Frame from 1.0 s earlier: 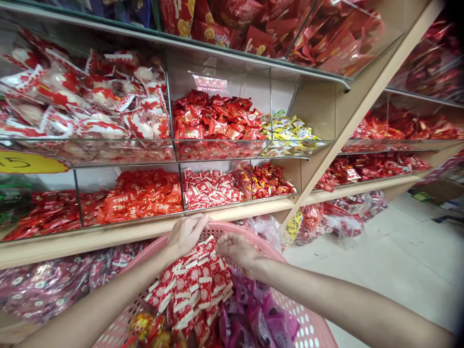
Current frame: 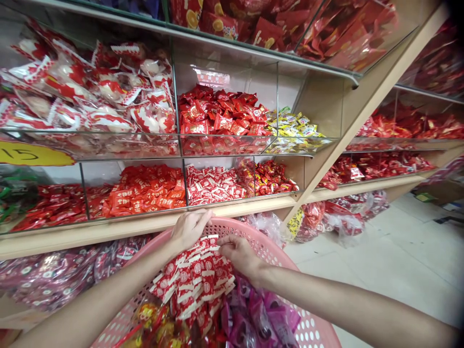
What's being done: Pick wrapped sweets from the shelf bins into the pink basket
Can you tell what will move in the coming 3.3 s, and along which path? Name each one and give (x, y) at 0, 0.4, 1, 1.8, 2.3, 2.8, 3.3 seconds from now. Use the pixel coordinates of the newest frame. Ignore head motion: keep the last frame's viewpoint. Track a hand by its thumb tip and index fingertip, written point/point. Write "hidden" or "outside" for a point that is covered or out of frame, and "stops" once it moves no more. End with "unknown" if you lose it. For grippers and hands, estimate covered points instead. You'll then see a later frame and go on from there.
pink perforated plastic basket: (218, 300) (218, 298) (219, 292) (218, 290) (219, 292) (216, 295) (218, 286)
red and white wrapped sweet: hidden hidden hidden hidden (229, 178) (224, 230) (210, 238)
right hand: (219, 251)/(217, 245) (217, 252)/(215, 246) (234, 199)/(230, 201) (235, 186)/(229, 185) (238, 186)/(228, 181) (229, 240)/(223, 226) (212, 245)/(207, 243)

